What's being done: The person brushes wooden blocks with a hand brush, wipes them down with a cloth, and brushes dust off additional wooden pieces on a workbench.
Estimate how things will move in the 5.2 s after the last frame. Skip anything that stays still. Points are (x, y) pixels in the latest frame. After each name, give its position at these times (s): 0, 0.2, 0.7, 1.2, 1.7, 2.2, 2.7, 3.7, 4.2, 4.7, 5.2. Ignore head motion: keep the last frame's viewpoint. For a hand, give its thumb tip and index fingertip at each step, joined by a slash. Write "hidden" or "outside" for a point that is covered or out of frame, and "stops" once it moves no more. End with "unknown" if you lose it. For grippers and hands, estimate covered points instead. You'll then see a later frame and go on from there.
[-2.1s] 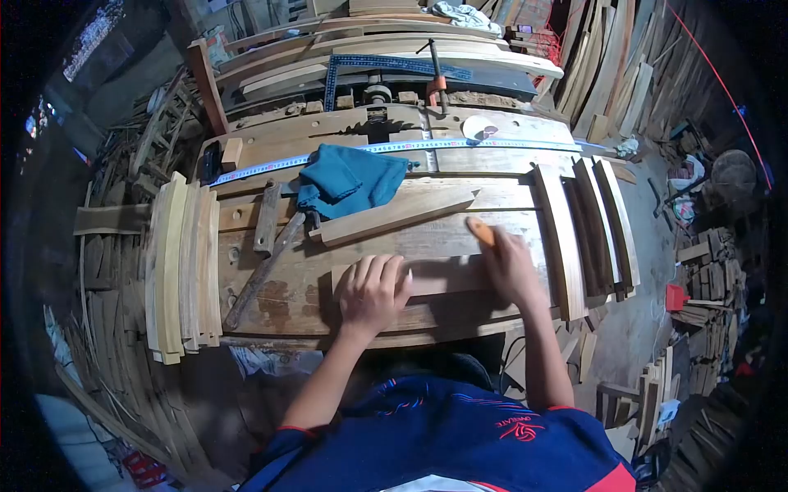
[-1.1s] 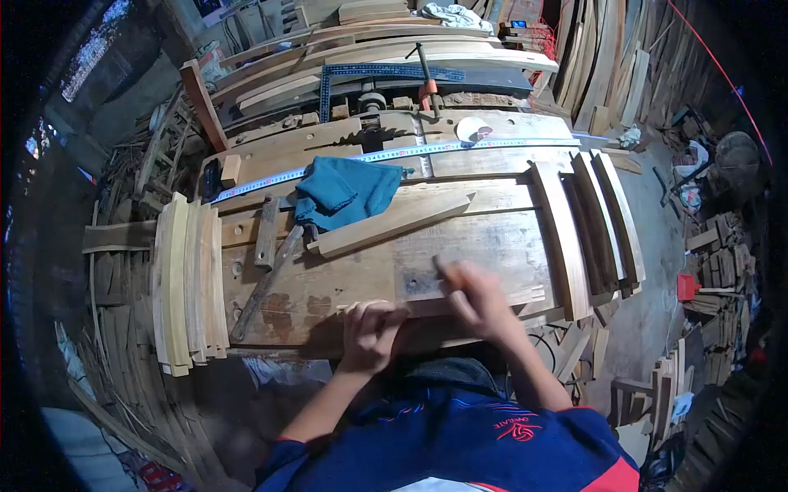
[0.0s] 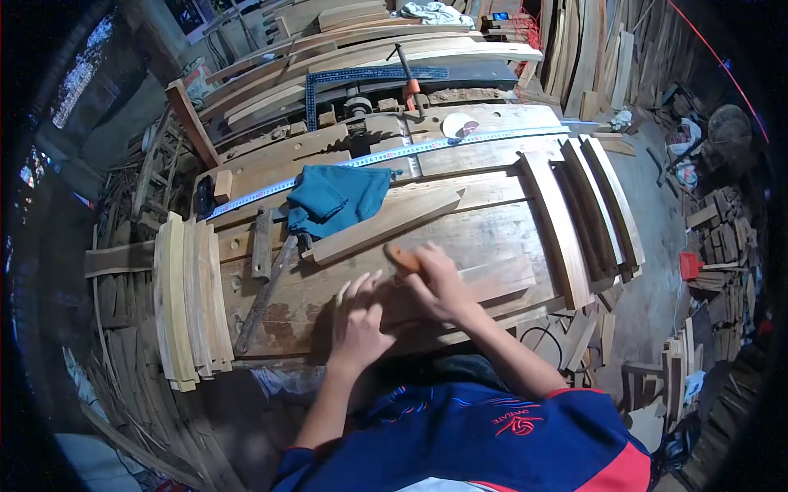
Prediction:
wooden-handled paint brush: (419, 268) (436, 268) (416, 284) (529, 256) (447, 256) (433, 270) (322, 301) (355, 300) (351, 291) (346, 299) (339, 302)
left hand: (401, 325)/(390, 283) (401, 323)/(387, 285) (401, 314)/(388, 280) (410, 313)/(391, 277) (405, 316)/(374, 270) (407, 317)/(386, 275) (340, 288)/(340, 276) (382, 284)/(372, 284) (385, 283)/(368, 268) (375, 292)/(363, 275) (372, 336)/(359, 320)
right hand: (405, 279)/(409, 260) (422, 281)/(423, 262) (407, 289)/(400, 275) (518, 248)/(516, 245) (441, 255)/(427, 262) (423, 285)/(431, 269) (422, 278)/(418, 253) (479, 277)/(480, 267) (463, 385)/(464, 358) (452, 387)/(452, 363) (457, 390)/(450, 365)

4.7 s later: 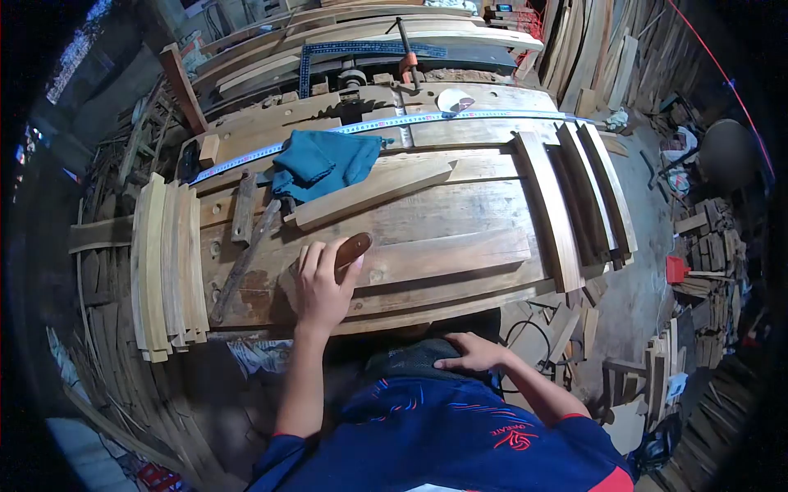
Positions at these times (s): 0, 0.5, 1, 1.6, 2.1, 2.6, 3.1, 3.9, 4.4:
left hand: (359, 259)/(347, 240) (354, 304)/(340, 285) (345, 401)/(344, 401) (340, 413)/(340, 416) (341, 416)/(339, 420) (344, 428)/(338, 431) (370, 433)/(361, 433) (362, 430)/(359, 427) (372, 373)/(371, 374)
right hand: (436, 367)/(436, 343) (440, 370)/(434, 344) (445, 367)/(432, 346) (449, 368)/(442, 357) (451, 375)/(438, 360) (474, 387)/(448, 367) (526, 419)/(494, 381) (515, 402)/(477, 368) (499, 356)/(484, 353)

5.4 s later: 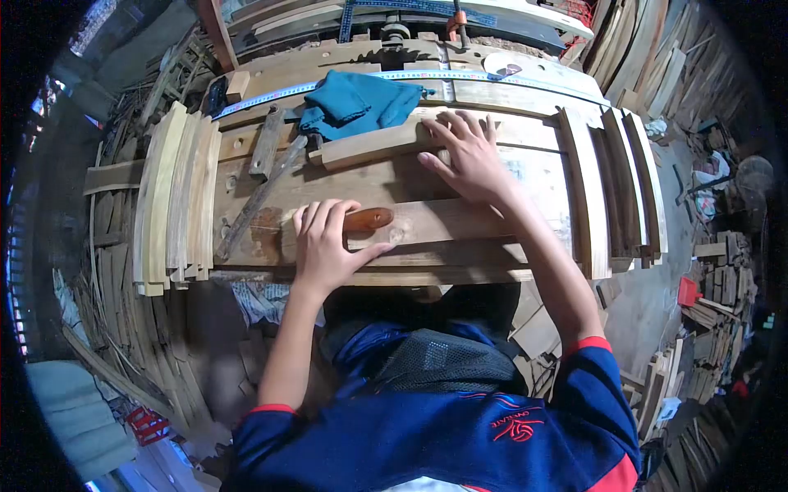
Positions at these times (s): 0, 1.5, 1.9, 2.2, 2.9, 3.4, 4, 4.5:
wooden-handled paint brush: (337, 223) (451, 151) (431, 139) (508, 139) (536, 150) (538, 125) (494, 115) (456, 141)
pale wooden piece with pointed end: (406, 139) (424, 173) (429, 167) (423, 164) stops
left hand: (388, 245)/(354, 209) (389, 172)/(389, 162) (383, 143)/(380, 146) (374, 139)/(350, 90) (425, 371)/outside unknown
right hand: (422, 158)/(428, 121) (471, 130)/(466, 125) (437, 128)/(437, 127) (542, 113)/(531, 116) (550, 135)/(546, 137) (535, 114)/(541, 121) (483, 114)/(491, 104) (443, 129)/(452, 123)

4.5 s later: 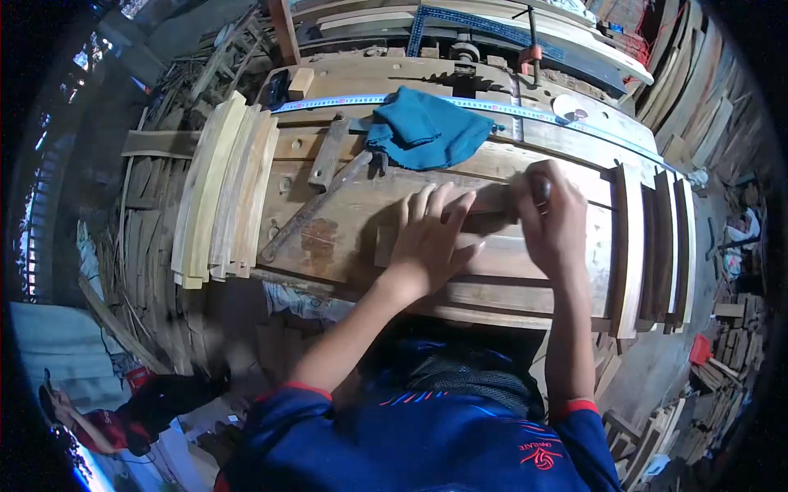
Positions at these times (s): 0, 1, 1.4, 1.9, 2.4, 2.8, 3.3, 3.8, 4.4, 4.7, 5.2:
wooden-handled paint brush: (527, 197) (538, 193) (530, 184) (484, 183) (496, 173) (513, 183) (422, 166) (399, 154) (398, 175) (414, 177) (409, 182)
pale wooden piece with pointed end: (485, 200) (506, 193) (520, 188) (531, 192) (566, 204) (587, 217) stops
left hand: (468, 244)/(468, 190) (470, 192)/(480, 174) (472, 183)/(479, 176) (462, 169)/(458, 171) (474, 173)/(477, 158) (513, 195)/(502, 181) (441, 158)/(438, 154) (412, 140)/(407, 137) (391, 140)/(384, 131) (404, 142)/(393, 131) (415, 158)/(410, 152)
right hand: (519, 185)/(528, 180) (531, 197)/(546, 190) (517, 191)/(535, 183) (472, 189)/(490, 181) (474, 176)/(502, 177) (523, 197)/(553, 158) unknown

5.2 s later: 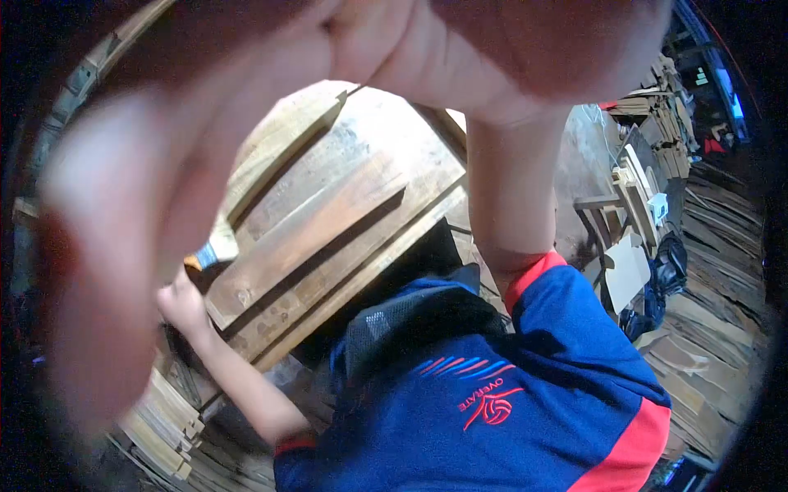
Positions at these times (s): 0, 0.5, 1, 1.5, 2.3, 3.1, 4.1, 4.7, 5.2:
wooden-handled paint brush: (190, 261) (163, 258) (201, 206) (230, 178) (296, 136) (244, 183) (322, 74) (301, 100) (301, 100)
teal cloth: (171, 192) (171, 192) (171, 192) (171, 192) (171, 192) (171, 192) (171, 192) (179, 190) (190, 185)
pale wooden piece with pointed end: (273, 153) (264, 168) (271, 165) (257, 189) (252, 177) (245, 181) (236, 189) stops
left hand: (171, 244)/(170, 238) (158, 243)/(159, 248) (204, 187)/(203, 188) (254, 164)/(244, 165) (241, 198)/(235, 180) (216, 195)/(217, 186) (204, 191)/(203, 185) (161, 209)/(119, 209) (200, 191)/(139, 175)
right hand: outside (260, 188)/(255, 157) (272, 210)/(252, 157) (263, 206)/(245, 144) (291, 138)/(282, 102) (258, 183)/(236, 152) (320, 80)/(333, 51) (315, 136)/(311, 109) (288, 215)/(279, 132)

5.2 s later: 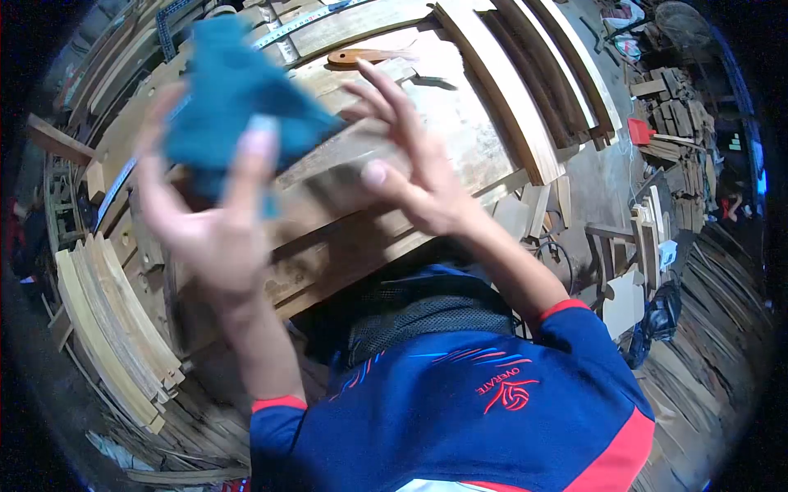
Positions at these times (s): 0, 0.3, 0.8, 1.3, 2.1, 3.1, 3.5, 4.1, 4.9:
teal cloth: (236, 113) (400, 100) (291, 109) (317, 108) (361, 68) (347, 76) (348, 89) (345, 98) (313, 133)
pale wooden piece with pointed end: (330, 108) (330, 108) (293, 124) (289, 128) (301, 117) (293, 126) (298, 129) (299, 132) (289, 198)
left hand: (257, 119)/(182, 84) (274, 196)/(225, 144) (252, 176)/(236, 153) (262, 165)/(248, 143) (269, 144)/(256, 125) (266, 160)/(256, 135) (262, 165)/(258, 138) (269, 166)/(243, 112) (300, 131)/(283, 99)
right hand: (353, 171)/(359, 79) (412, 109)/(418, 54) (298, 177)/(273, 128) (329, 169)/(302, 128) (358, 118)/(347, 73) (345, 124)/(331, 81) (353, 135)/(337, 95) (348, 146)/(325, 106) (325, 201)/(293, 124)

